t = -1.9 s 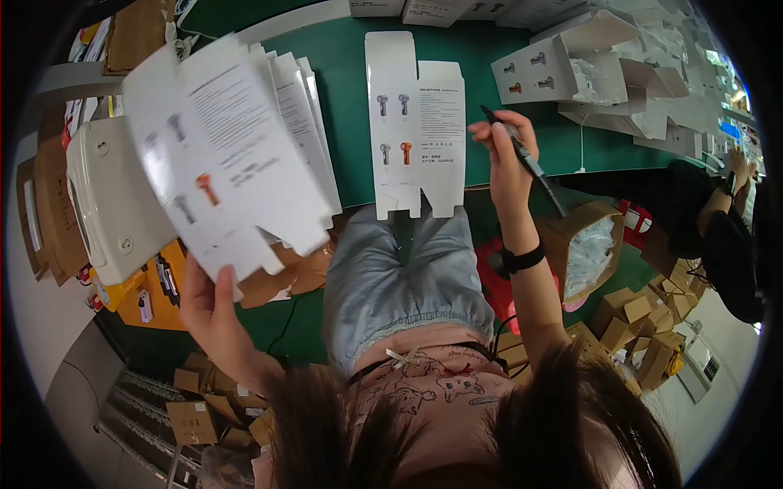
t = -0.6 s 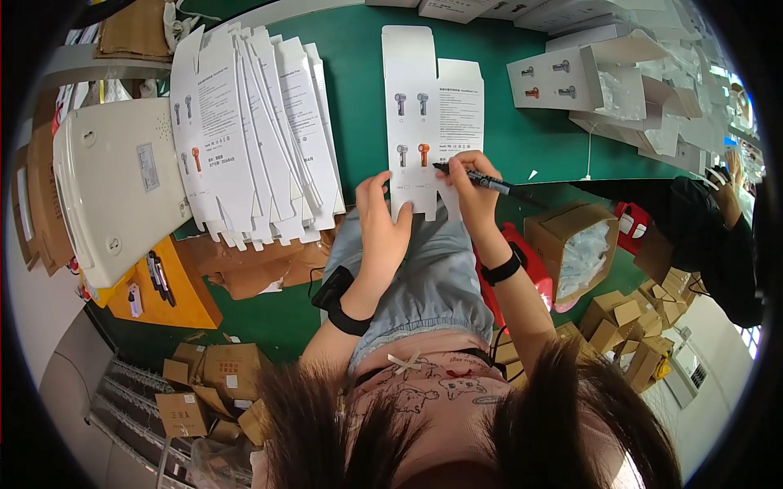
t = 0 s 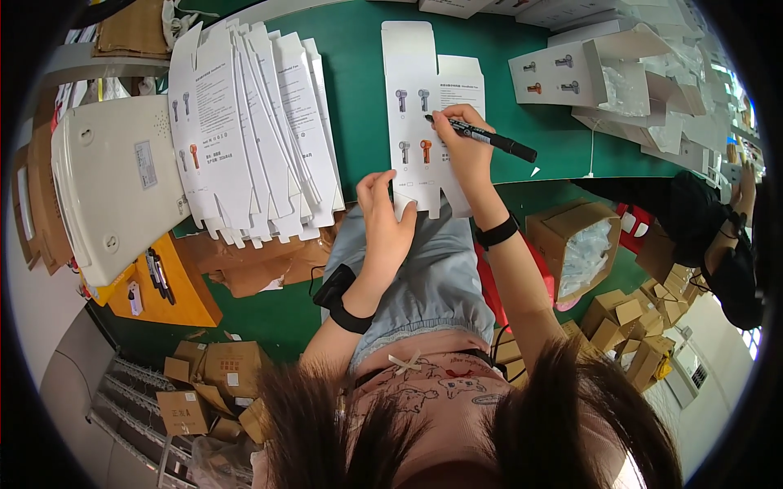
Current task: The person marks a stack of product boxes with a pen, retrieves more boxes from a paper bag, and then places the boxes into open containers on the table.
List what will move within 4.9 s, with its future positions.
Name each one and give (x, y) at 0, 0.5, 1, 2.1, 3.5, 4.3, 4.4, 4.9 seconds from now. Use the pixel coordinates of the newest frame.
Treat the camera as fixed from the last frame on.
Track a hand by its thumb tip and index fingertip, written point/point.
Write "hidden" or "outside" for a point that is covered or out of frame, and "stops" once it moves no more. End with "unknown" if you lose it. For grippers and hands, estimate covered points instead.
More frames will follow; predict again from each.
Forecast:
black marker pen: (485, 137) (485, 137) (469, 195) (552, 208) (497, 198) (530, 120) (527, 116) (502, 98)
flat white product box: (431, 120) (431, 121) (436, 124) (452, 186) hidden hidden hidden hidden
thick stack of flat white boxes: (256, 137) (256, 137) (256, 137) (256, 137) (269, 139) (294, 125) (302, 117) (324, 104)
left hand: (409, 205)/(392, 173) (411, 204)/(393, 173) (407, 205)/(390, 173) (406, 248)/(388, 213) (186, 276)/(193, 255) (239, 260)/(199, 206) (258, 247)/(214, 200) (206, 195)/(187, 199)
right hand: (437, 117)/(442, 118) (441, 117)/(445, 119) (428, 177)/(431, 179) (520, 182)/(528, 180) (224, 191)/(288, 124) (509, 155)/(512, 128) (514, 156)/(517, 129) (381, 86)/(414, 48)

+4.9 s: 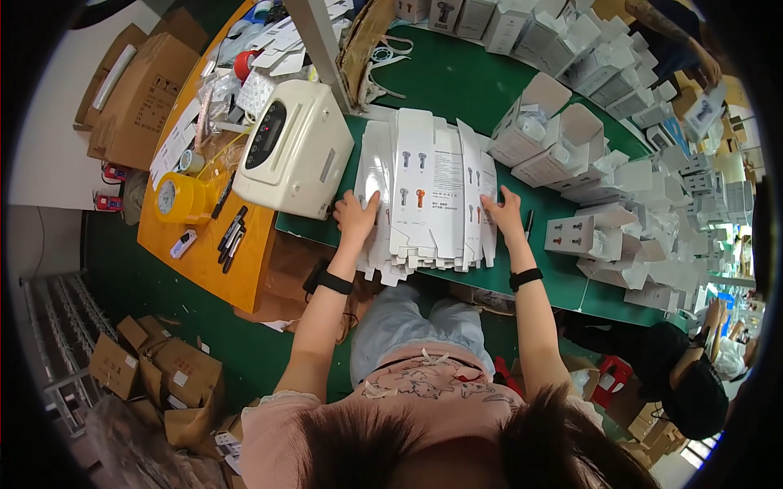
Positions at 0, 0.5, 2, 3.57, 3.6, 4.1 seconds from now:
thick stack of flat white boxes: (428, 196) (427, 193) (432, 186) (448, 162) (448, 163) (444, 174)
left hand: (380, 198)/(351, 193) (401, 178)/(404, 186) (414, 197)/(403, 181) (470, 228)/(448, 173) (469, 228)/(449, 173) (462, 253)/(443, 193)
right hand: (485, 196)/(500, 186) (456, 202)/(481, 176) (498, 170)/(493, 169) (561, 255)/(564, 188) (563, 255)/(569, 186) (564, 283)/(578, 194)

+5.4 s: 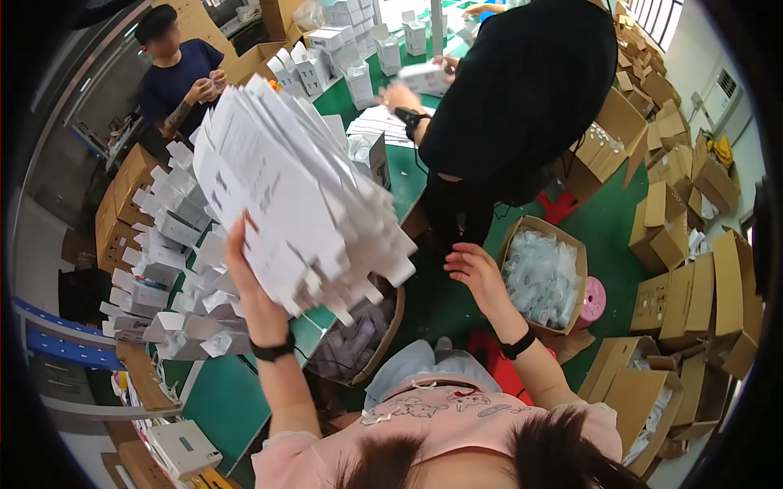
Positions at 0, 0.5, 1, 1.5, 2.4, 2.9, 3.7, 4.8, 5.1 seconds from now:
thick stack of flat white boxes: (297, 196) (327, 55) (383, 62) (393, 88) (405, 106) (410, 113) stops
left hand: (239, 222)/(254, 203) (311, 21)/(318, 20) (373, 30)/(374, 32) (389, 56)/(373, 67) (404, 79)/(387, 87) (431, 46)/(422, 37) (694, 347)/(700, 343) (496, 430)/(491, 428) (480, 342)/(481, 335)
right hand: (467, 256)/(455, 248) (472, 192)/(464, 189) (476, 165)/(471, 163) (471, 157)/(466, 157) (425, 110)/(442, 98) (500, 263)/(499, 257) (501, 446)/(499, 444) outside/(516, 488) (508, 437)/(518, 435)

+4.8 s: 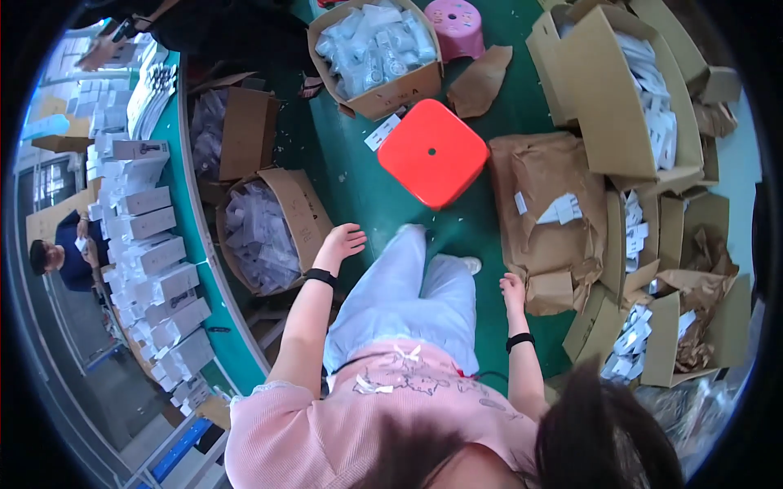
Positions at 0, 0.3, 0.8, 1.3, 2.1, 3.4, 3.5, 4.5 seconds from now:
open white box with product: (384, 131) (384, 131) (375, 117) (335, 145) (206, 147) (143, 184) stops
left hand: (353, 225)/(356, 226) (336, 148)/(334, 141) (359, 123)/(355, 113) (315, 158)/(304, 144) (161, 208)/(147, 193) (177, 240)/(160, 242) (178, 244)/(161, 245) (187, 330)/(193, 334)
right hand: (503, 281)/(502, 277) (427, 215)/(441, 203) (402, 193)/(418, 178) (384, 215)/(395, 201) (166, 198)/(162, 172) (130, 213)/(118, 190) (131, 218)/(118, 195) (143, 225)/(136, 215)

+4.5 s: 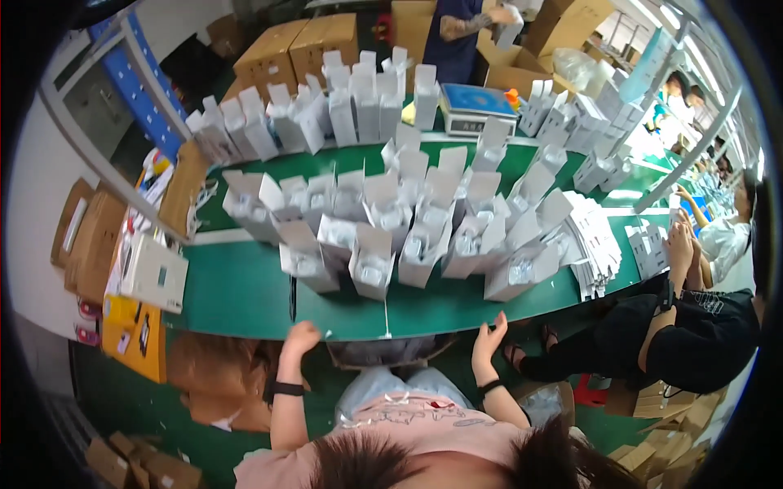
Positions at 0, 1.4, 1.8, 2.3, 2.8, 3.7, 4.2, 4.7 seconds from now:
open white box with product: (401, 159) (346, 137) (419, 47) (626, 190) (593, 194) hidden hidden hidden
left hand: (320, 332)/(312, 334) (292, 269)/(275, 254) (321, 266)/(311, 252) (335, 267)/(318, 253) (369, 287)/(348, 281) (463, 402)/(477, 394) outside outside
right hand: (485, 323)/(502, 313) (351, 120)/(363, 118) (464, 20)/(474, 18) (663, 171)/(664, 176) (621, 197)/(620, 197) (461, 452)/(462, 450) outside outside

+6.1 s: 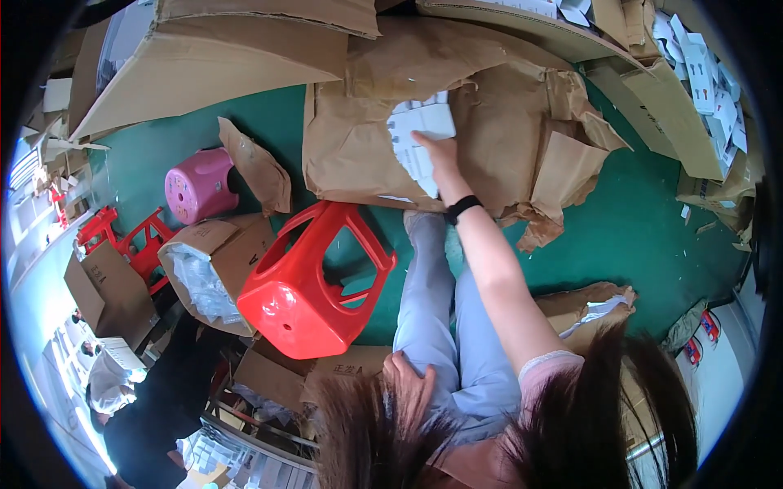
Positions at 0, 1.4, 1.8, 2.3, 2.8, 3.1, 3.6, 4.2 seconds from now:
small stack of flat white boxes: (421, 137) hidden outside outside outside outside stops
left hand: (428, 368)/(400, 355) outside outside outside outside outside outside outside

